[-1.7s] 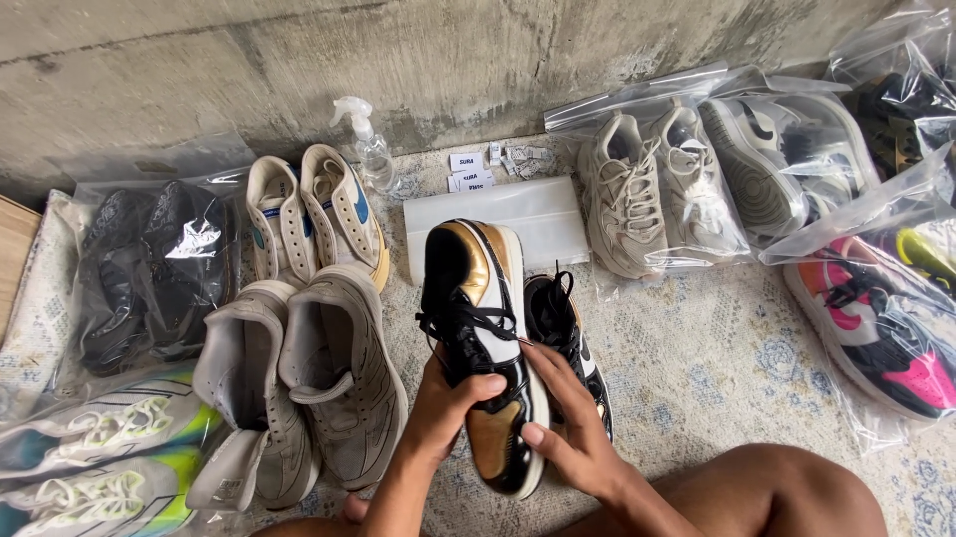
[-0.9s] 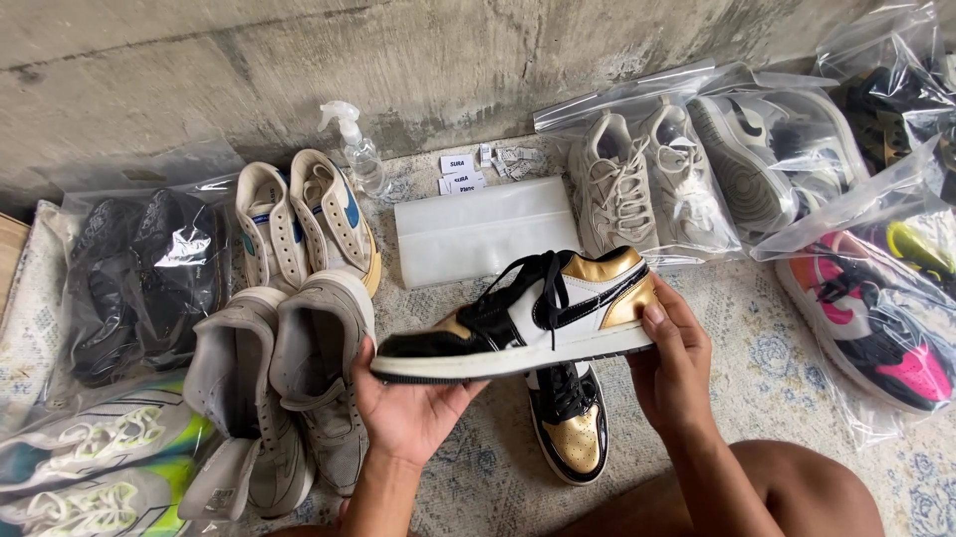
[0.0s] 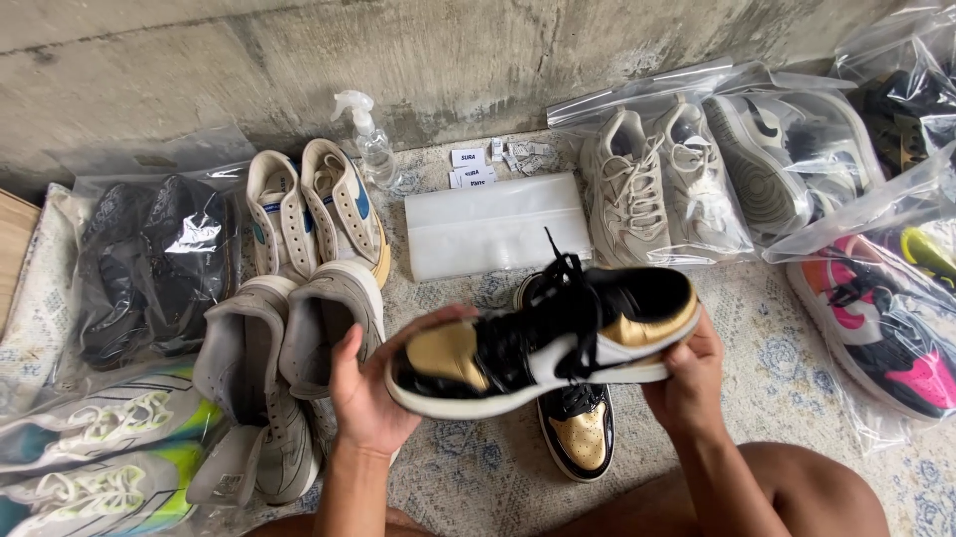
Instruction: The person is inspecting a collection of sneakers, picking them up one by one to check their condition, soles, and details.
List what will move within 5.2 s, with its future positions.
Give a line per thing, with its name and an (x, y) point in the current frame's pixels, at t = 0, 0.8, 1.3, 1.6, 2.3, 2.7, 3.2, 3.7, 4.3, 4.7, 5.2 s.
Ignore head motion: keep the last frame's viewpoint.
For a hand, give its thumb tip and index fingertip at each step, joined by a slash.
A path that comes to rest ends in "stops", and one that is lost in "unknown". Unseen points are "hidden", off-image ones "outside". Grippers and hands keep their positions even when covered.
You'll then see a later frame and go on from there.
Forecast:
black, white and gold sneaker: (541, 340) (504, 321) (489, 321) (422, 394) (498, 329) (472, 354) (478, 360) (479, 368) stops
black, white and gold sneaker: (571, 394) (571, 394) (571, 394) (571, 394) (571, 394) (571, 394) (571, 394) (574, 396) (601, 424) (659, 475) (672, 476)
left hand: (361, 335)/(452, 305) (510, 403)/(494, 327) (472, 383)/(447, 302) (284, 362)/(342, 297) (428, 363)/(471, 321) (504, 359)/(484, 342) (504, 365)/(451, 345) (507, 367)/(446, 342) (533, 383)/(511, 355) (608, 433)/(538, 358) (563, 363)/(525, 321)
right hand: (663, 346)/(651, 300) (519, 416)/(543, 316) (521, 406)/(517, 326) (492, 468)/(455, 414) (500, 407)/(505, 351) (467, 426)/(500, 364) (486, 432)/(515, 373) (541, 382)/(591, 309) (543, 374)/(602, 313) (547, 376)/(596, 329) (529, 396)/(590, 312)

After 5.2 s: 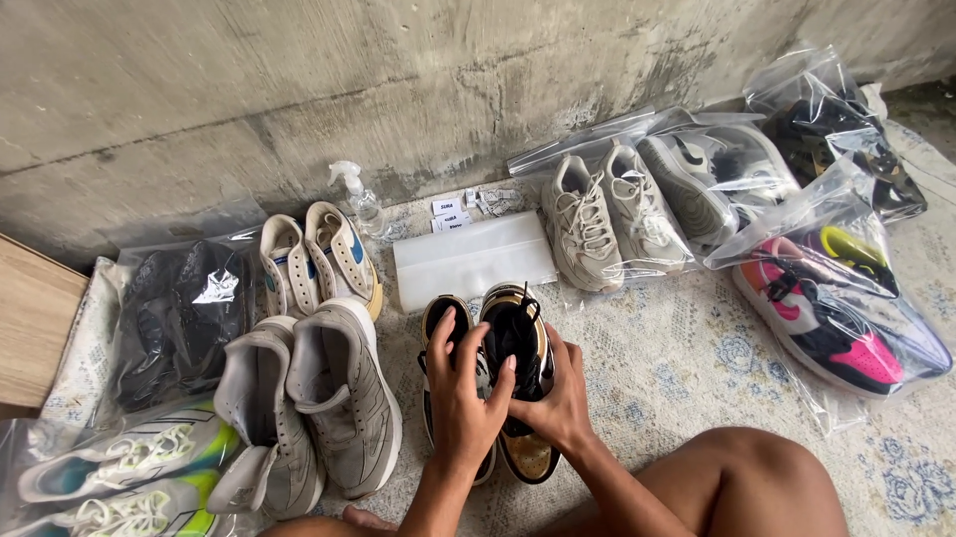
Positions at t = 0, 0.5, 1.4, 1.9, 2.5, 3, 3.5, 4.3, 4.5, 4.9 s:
black, white and gold sneaker: (518, 380) (521, 380) (521, 361) (523, 364) stops
left hand: (510, 360)/(475, 326) (505, 350)/(499, 343) (501, 341)/(495, 341) (510, 362)/(489, 351) (514, 358)/(510, 347) (512, 357)/(505, 353) (515, 360)/(509, 350) (500, 354)/(493, 346) (500, 355)/(498, 350) (509, 349)/(500, 335)
right hand: (494, 399)/(546, 325) (501, 403)/(542, 323) (524, 328)/(526, 325) (520, 331)/(531, 312) (534, 331)/(530, 304) (524, 343)/(534, 336) (534, 349)/(533, 341) (547, 368)/(552, 354) (542, 369)/(544, 345) (535, 356)/(535, 344)

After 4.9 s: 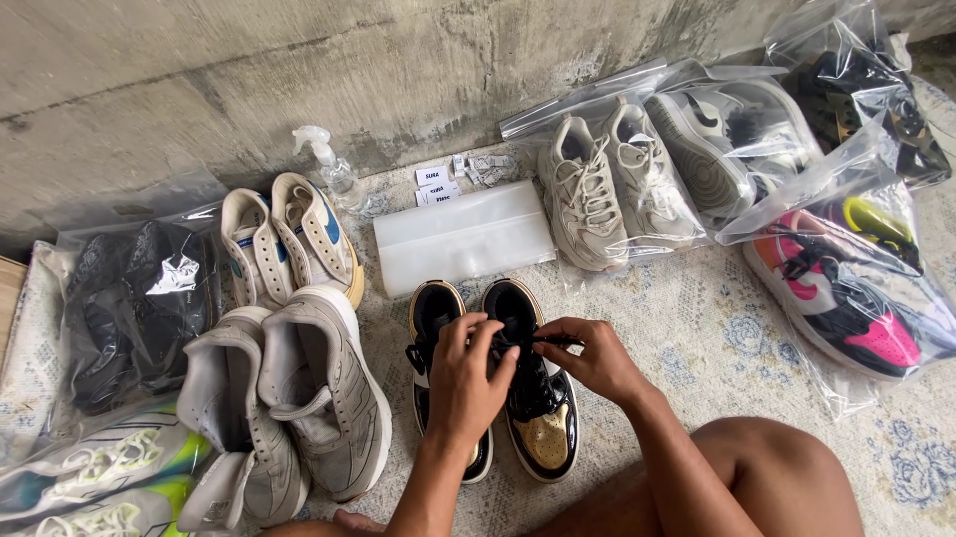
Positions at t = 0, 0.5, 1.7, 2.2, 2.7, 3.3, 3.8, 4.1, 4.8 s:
left hand: (508, 345)/(498, 329) (513, 352)/(507, 332) (535, 359)/(529, 346) (542, 357)/(546, 346) (537, 380)/(541, 389) (540, 386)/(545, 384) (536, 394)/(545, 389) (507, 364)/(527, 339) (553, 416)/(516, 432)
right hand: (537, 351)/(537, 337) (543, 343)/(542, 340) (557, 323)/(547, 306) (562, 331)/(552, 316) (556, 329)/(548, 318) (559, 313)/(554, 303) (563, 310)/(559, 295) (571, 303)/(575, 290) (575, 365)/(567, 364)

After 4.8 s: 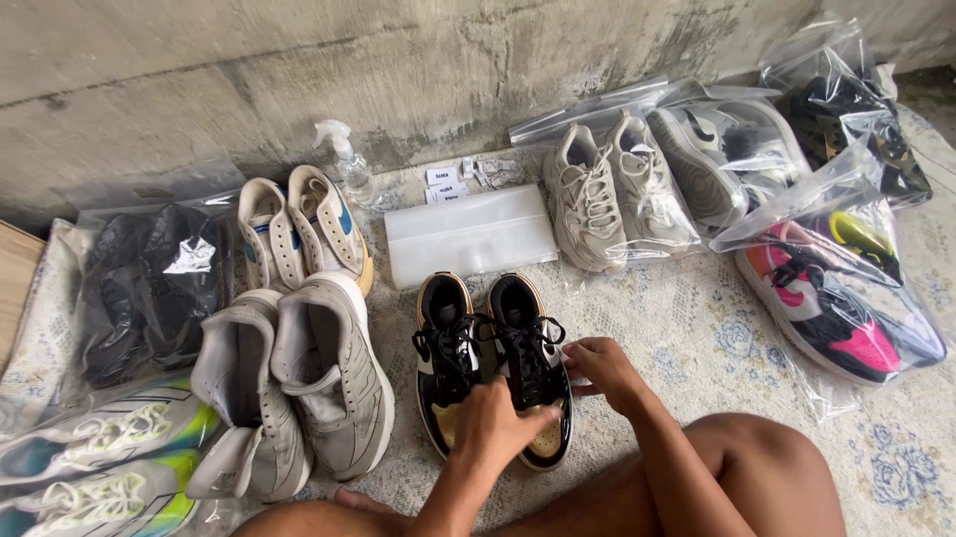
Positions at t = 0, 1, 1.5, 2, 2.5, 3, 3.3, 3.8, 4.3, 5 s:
black, white and gold sneaker: (530, 368) (545, 309) (544, 307) (532, 323) (502, 305) (471, 326) (452, 332) (463, 299) (474, 299) (464, 304)
left hand: (545, 402)/(510, 416) (558, 420)/(498, 322) (471, 415)/(478, 332) (434, 416)/(466, 323) (419, 330)/(406, 302) (358, 302)/(375, 294) (341, 307)/(350, 285) (387, 303)/(362, 263) (430, 314)/(379, 257) (509, 334)/(374, 305)
right hand: (567, 356)/(560, 356) (589, 310)/(569, 310) (612, 300)/(654, 236) (613, 324)/(628, 248) (570, 326)/(582, 265) (537, 370)/(542, 315) (527, 375)/(517, 332) (551, 342)/(568, 287) (566, 330)/(575, 282) (548, 337)/(516, 335)

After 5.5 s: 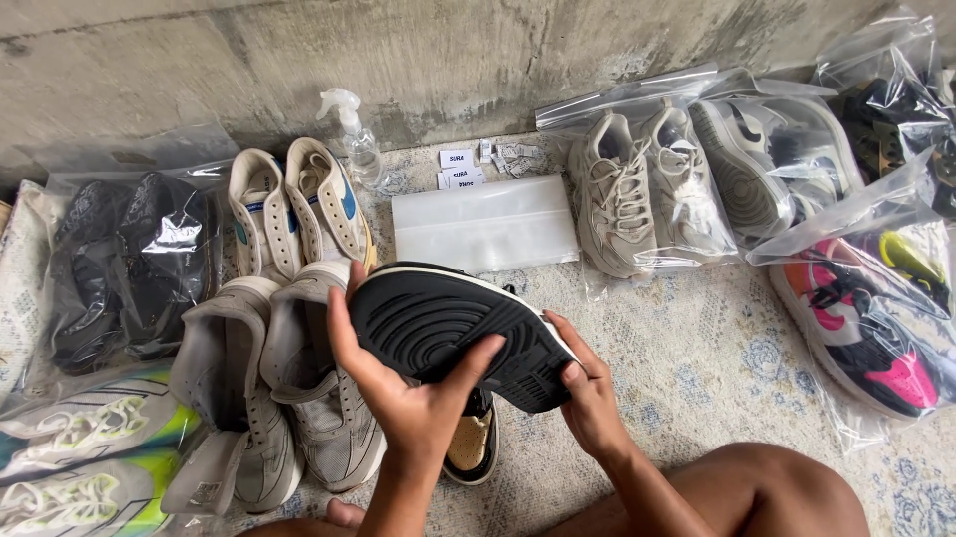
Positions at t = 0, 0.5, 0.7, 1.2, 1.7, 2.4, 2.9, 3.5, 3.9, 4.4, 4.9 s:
black, white and gold sneaker: (463, 336) (463, 335) (473, 334) (471, 331) (473, 336) (472, 335) (474, 335) (483, 328) (492, 322) (543, 305) (589, 302)
left hand: (504, 343)/(340, 294) (348, 326)/(355, 275) (377, 335)/(364, 279) (394, 345)/(365, 281) (388, 347)/(367, 288) (389, 355)/(366, 291) (391, 348)/(368, 291) (408, 332)/(383, 278) (505, 352)/(409, 267) (563, 364)/(564, 314) (599, 404)/(585, 328)
right hand: (562, 367)/(541, 314) (560, 355)/(533, 321) (568, 350)/(532, 320) (565, 349)/(529, 322) (563, 351)/(524, 328) (565, 349)/(525, 334) (566, 347)/(525, 335) (554, 359)/(536, 359) (548, 382)/(523, 373) (546, 404)/(530, 347) (586, 361)/(570, 339)

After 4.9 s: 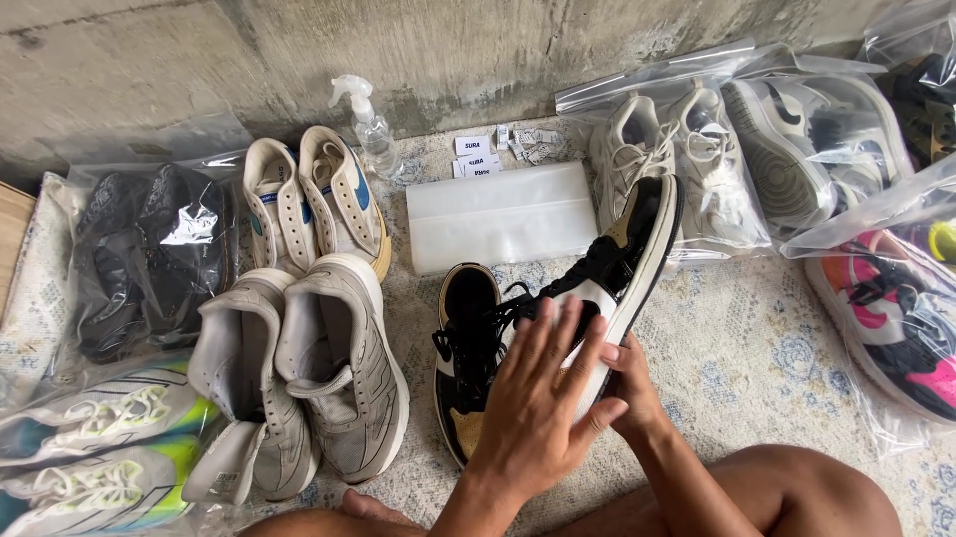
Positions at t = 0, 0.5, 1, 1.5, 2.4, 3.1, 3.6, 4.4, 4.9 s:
black, white and gold sneaker: (605, 295) (598, 298) (611, 301) (588, 315) (567, 345) (572, 353) (606, 365) (596, 395) (578, 393)
left hand: (613, 404)/(600, 324) (581, 366)/(529, 358) (619, 411)/(592, 380) (580, 392)/(561, 400) (574, 390)/(593, 333) (601, 433)/(585, 403) (615, 404)/(605, 407) (599, 390)/(595, 407) (580, 422)/(560, 370)
right hand: (601, 356)/(585, 332) (605, 351)/(591, 323) (647, 312)/(601, 296) (633, 310)/(583, 302) (622, 323)/(561, 326) (629, 328)/(559, 341) (689, 333)/(596, 306) (627, 406)/(618, 383) (616, 406)/(623, 414)

